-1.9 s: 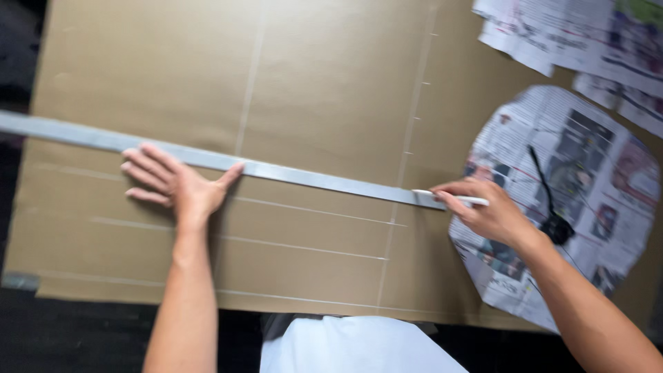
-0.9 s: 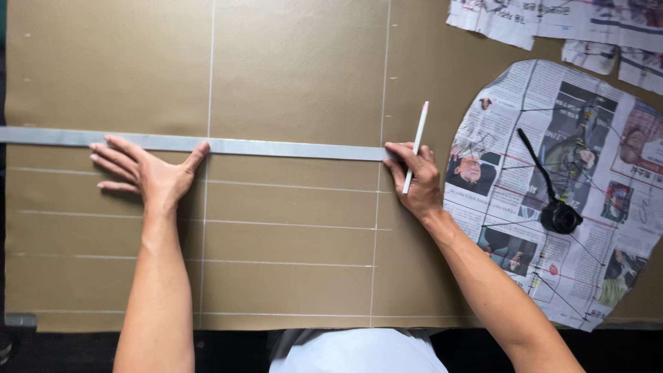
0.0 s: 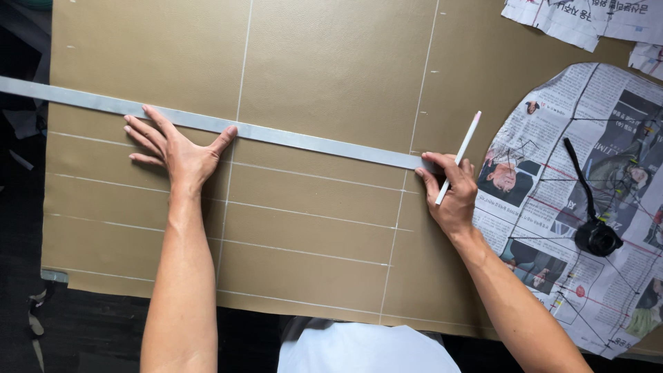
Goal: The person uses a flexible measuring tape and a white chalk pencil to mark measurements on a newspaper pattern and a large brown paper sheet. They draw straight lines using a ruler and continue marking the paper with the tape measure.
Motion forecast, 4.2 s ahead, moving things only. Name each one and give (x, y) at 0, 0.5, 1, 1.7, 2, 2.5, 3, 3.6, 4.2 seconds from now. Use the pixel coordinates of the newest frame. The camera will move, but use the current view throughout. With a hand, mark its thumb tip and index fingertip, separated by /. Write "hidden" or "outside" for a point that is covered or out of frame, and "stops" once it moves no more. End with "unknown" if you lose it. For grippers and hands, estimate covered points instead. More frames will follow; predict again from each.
long metal ruler: (195, 121) (191, 132) (195, 131) (194, 131) (197, 133) (198, 139) (207, 143) (199, 144) (194, 143)
white chalk pencil: (458, 157) (461, 156) (466, 163) (457, 162) (452, 162) (452, 171) (451, 177) (261, 139) (152, 110)
left hand: (238, 134)/(141, 110) (241, 137)/(145, 121) (249, 137)/(151, 119) (243, 137)/(144, 117) (245, 142)/(146, 121) (248, 147)/(145, 128) (253, 151)/(149, 133) (249, 153)/(146, 136) (255, 154)/(154, 140)
right hand: (419, 172)/(429, 158) (423, 170)/(430, 159) (426, 173)/(433, 167) (419, 171)/(426, 161) (417, 172)/(423, 165) (417, 176)/(422, 173) (429, 175)/(436, 154) (253, 132)/(249, 132) (139, 107)/(144, 113)

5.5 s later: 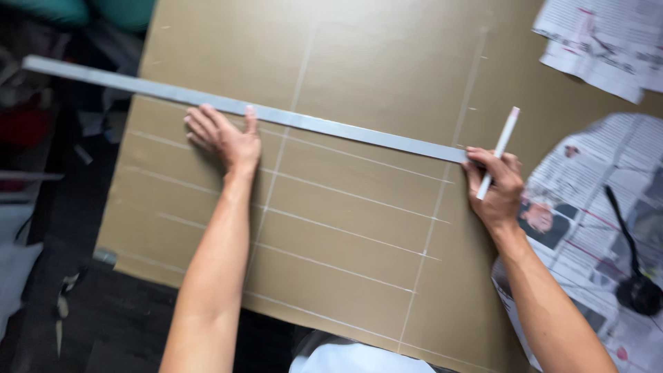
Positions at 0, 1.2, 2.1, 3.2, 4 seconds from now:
long metal ruler: (249, 110) (250, 95) (245, 98) (259, 93) (262, 105)
white chalk pencil: (498, 152) (489, 147) (488, 151) (490, 153) (339, 105)
left hand: (253, 107)/(196, 99) (277, 105)/(208, 82) (279, 107)/(208, 82) (293, 112)/(210, 77) (296, 117)/(208, 89)
right hand: (464, 160)/(471, 152) (463, 155)/(466, 147) (459, 159)/(463, 151) (461, 158)/(467, 152) (339, 95)/(329, 103)

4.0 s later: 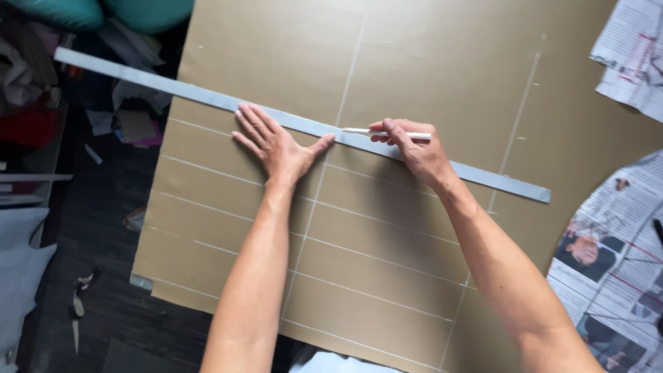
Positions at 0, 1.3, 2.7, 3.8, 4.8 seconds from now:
long metal ruler: (300, 124) (284, 121) (295, 105) (292, 96) (292, 104)
white chalk pencil: (385, 133) (531, 172) (555, 184) (561, 180) (271, 67)
left hand: (335, 139)/(247, 105) (332, 140)/(244, 106) (324, 111)/(244, 85) (338, 115)/(250, 81) (334, 126)/(249, 96)
right hand: (388, 123)/(374, 129) (516, 164)/(509, 167) (525, 187)/(533, 181) (538, 183)/(548, 170) (258, 63)/(258, 69)

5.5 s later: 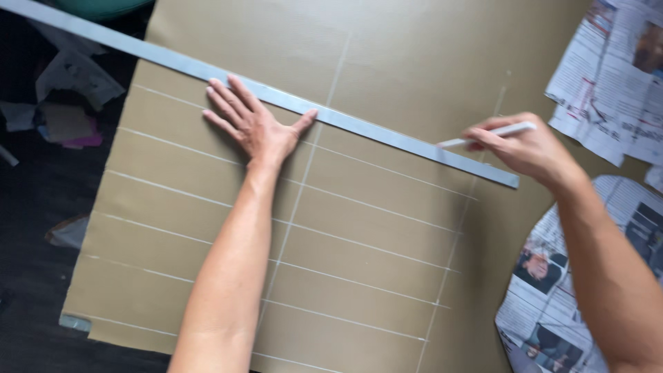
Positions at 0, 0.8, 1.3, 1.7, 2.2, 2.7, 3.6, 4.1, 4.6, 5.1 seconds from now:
long metal ruler: (271, 95) (283, 76) (288, 51) (285, 50) (284, 51) (289, 43) (279, 49) (285, 56) (287, 59) (292, 56)
white chalk pencil: (487, 135) (538, 170) (546, 146) (549, 146) (551, 143) (551, 147) (562, 136) (446, 84) (363, 51) outside
left hand: (318, 114)/(223, 75) (317, 96)/(225, 48) (304, 68)/(223, 26) (302, 64)/(217, 19) (304, 65)/(220, 21) (318, 68)/(227, 15) (319, 71)/(224, 27) (324, 75)/(229, 32) (324, 72)/(227, 36) (317, 76)/(238, 38)
right hand: (472, 135)/(465, 136) (507, 183)/(513, 167) (514, 150)/(519, 144) (516, 148)/(518, 144) (516, 147)/(518, 143) (515, 149)/(522, 142) (524, 141)/(528, 137) (454, 74)/(431, 70) (353, 39)/(347, 46) outside

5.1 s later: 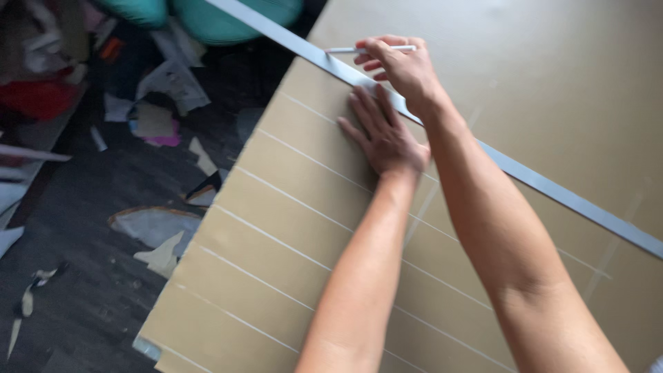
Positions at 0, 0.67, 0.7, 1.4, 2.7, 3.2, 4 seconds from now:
long metal ruler: (409, 110) outside outside outside stops
white chalk pencil: (371, 50) outside outside outside outside outside outside
left hand: (434, 133)/(374, 88) (453, 143)/(388, 80) (450, 143)/(389, 81) (238, 283)/(225, 248) (258, 314)/(247, 281) (259, 313)/(250, 278) (260, 308)/(250, 274)
right hand: (370, 43)/(359, 49) outside outside outside outside outside outside

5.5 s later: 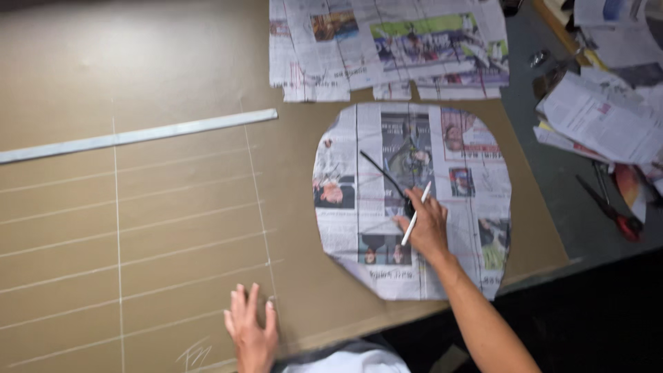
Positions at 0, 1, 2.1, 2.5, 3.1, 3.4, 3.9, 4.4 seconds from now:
white chalk pencil: (416, 213) (572, 193) (507, 116) (479, 28) (465, 76) (463, 77) (461, 75) (471, 70)
black tape measure with strap: (412, 207) (581, 173) (563, 170) (563, 170) hidden hidden hidden hidden
rounded newspaper pattern piece: (412, 199) (436, 169) (421, 125) (401, 36) (356, 5) outside outside outside
left hand: (271, 306)/(254, 285) (362, 229)/(339, 231) (344, 211)/(325, 215) (337, 129)/(325, 129) (305, 76)/(300, 79) (320, 69)/(315, 75) (286, 67)/(267, 44) (317, 61)/(300, 37)
right hand: (398, 222)/(411, 192) (552, 193)/(565, 174) (486, 112)/(488, 106) (466, 21)/(469, 11) (452, 76)/(452, 60) (452, 76)/(452, 60) (453, 72)/(452, 61) (461, 66)/(463, 52)

